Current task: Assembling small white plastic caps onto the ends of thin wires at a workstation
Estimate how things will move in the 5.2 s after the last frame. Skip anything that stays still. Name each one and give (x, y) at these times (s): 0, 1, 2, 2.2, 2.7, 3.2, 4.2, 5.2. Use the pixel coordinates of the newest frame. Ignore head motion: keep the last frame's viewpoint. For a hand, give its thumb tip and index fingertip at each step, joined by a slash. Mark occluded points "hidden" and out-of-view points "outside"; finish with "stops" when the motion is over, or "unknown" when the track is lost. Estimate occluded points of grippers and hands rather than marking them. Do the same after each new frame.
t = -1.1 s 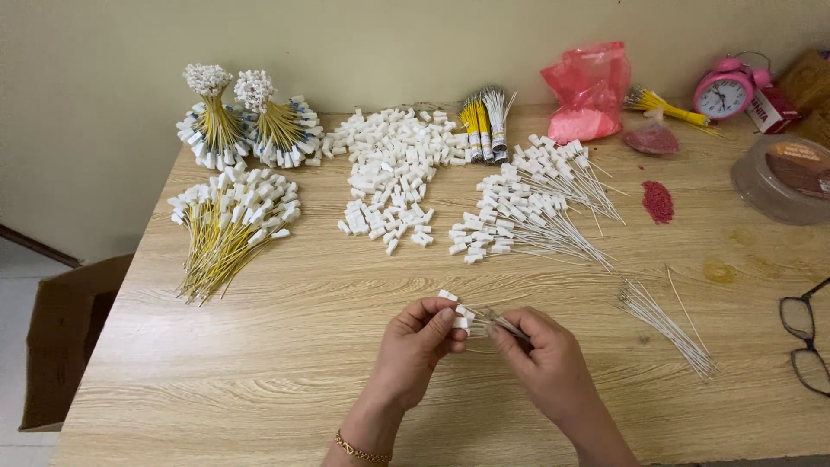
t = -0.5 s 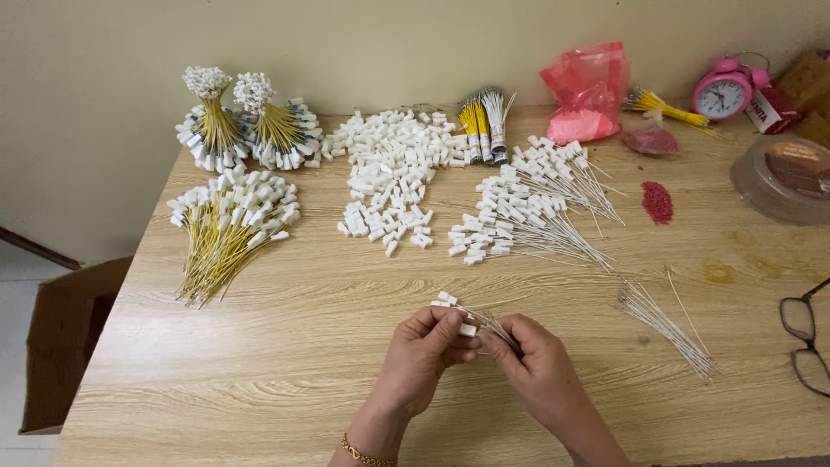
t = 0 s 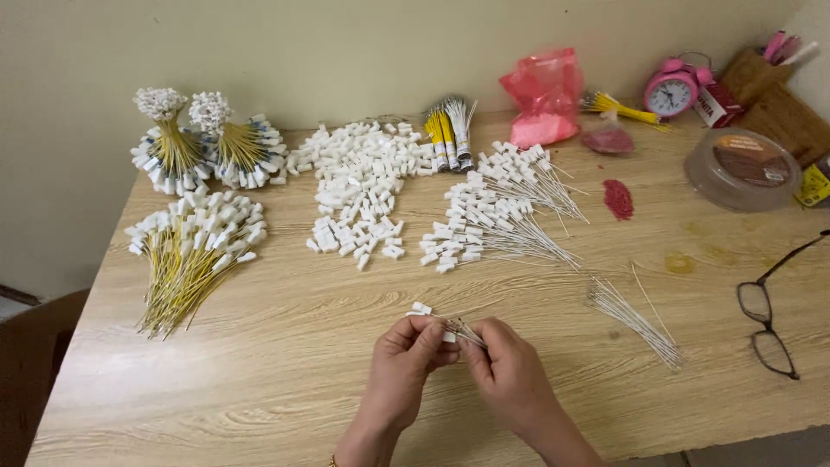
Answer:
bunch of thin white wires: (471, 336) (485, 309) (478, 338) (479, 334) (478, 340) (481, 345) (477, 338) (485, 314)
left hand: (439, 329)/(441, 329) (369, 265)/(362, 253) (450, 333)/(449, 340) (448, 334)/(451, 334) (445, 331)/(446, 340) (423, 323)/(430, 309) (435, 326)/(440, 323) (398, 251)/(390, 242)
right hand: (464, 344)/(468, 345) (481, 314)/(468, 304) (460, 342)/(469, 355) (462, 338)/(467, 354) (457, 342)/(454, 349) (460, 350)/(459, 353) (460, 339)/(459, 339) (475, 319)/(472, 328)

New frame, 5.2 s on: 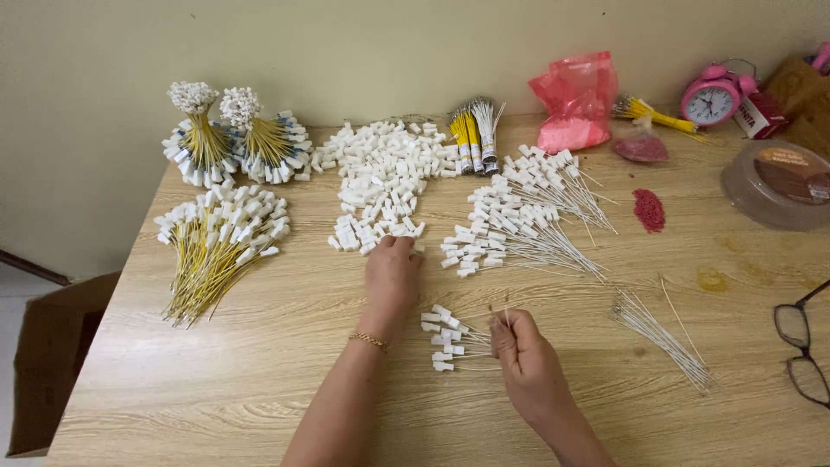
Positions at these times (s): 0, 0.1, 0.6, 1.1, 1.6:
bunch of thin white wires: (507, 323) (503, 331) (492, 339) (494, 345) (495, 358)
left hand: (419, 253)/(411, 244) (414, 263)/(407, 247) (397, 293)/(392, 281) (379, 311)/(372, 309) (413, 335)/(417, 313)
right hand: (496, 327)/(493, 336) (486, 333)/(488, 348) (481, 344)/(475, 347) (479, 351)/(474, 355) (475, 359)/(470, 360)

